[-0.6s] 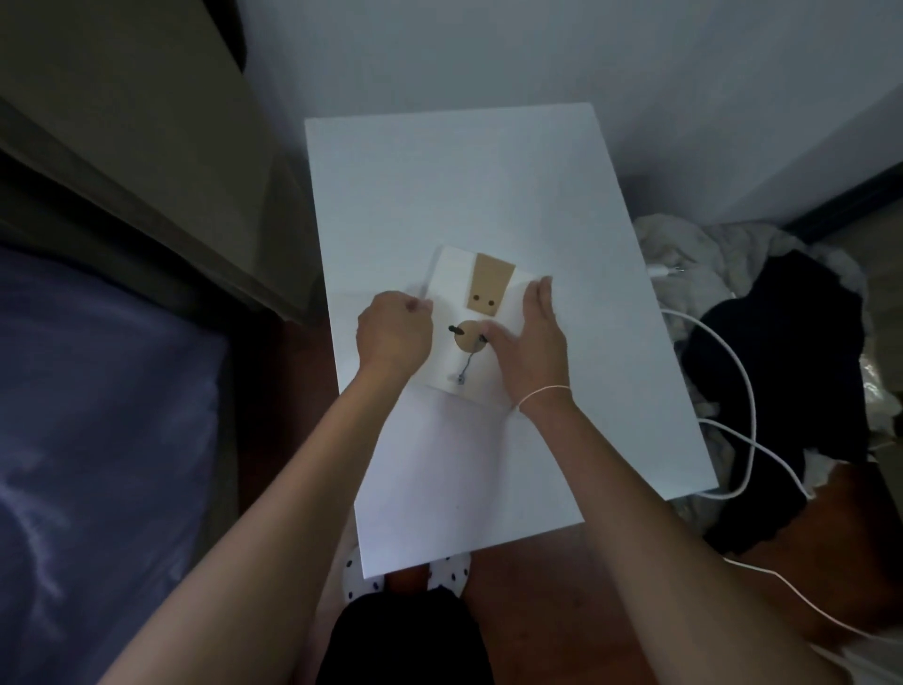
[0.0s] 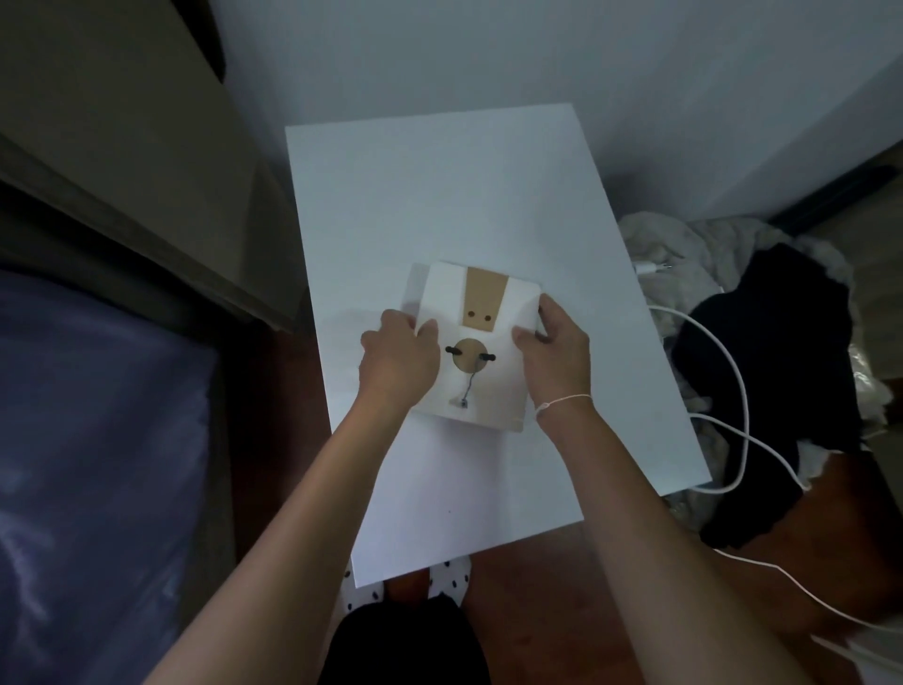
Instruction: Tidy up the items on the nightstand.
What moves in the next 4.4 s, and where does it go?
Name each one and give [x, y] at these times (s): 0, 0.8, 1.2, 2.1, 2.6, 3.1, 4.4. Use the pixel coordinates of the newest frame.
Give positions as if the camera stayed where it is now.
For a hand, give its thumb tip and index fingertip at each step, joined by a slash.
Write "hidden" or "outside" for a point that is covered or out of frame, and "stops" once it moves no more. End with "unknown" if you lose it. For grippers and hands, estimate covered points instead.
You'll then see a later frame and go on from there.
white picture plaque with cartoon girl and brown stand: [474, 346] [448, 299] [460, 264] [496, 270] [500, 275] [505, 294] [590, 285]
left hand: [427, 317]/[410, 320] [441, 319]/[375, 266] [423, 247]/[406, 187] [469, 288]/[490, 191] [456, 304]/[496, 208] [480, 234]/[483, 182] [564, 198]/[570, 252]
right hand: [521, 334]/[522, 297] [490, 338]/[517, 311] [495, 349]/[496, 331] [495, 331]/[522, 297] [509, 342]/[523, 295] [530, 342]/[533, 310] [580, 358]/[579, 351]

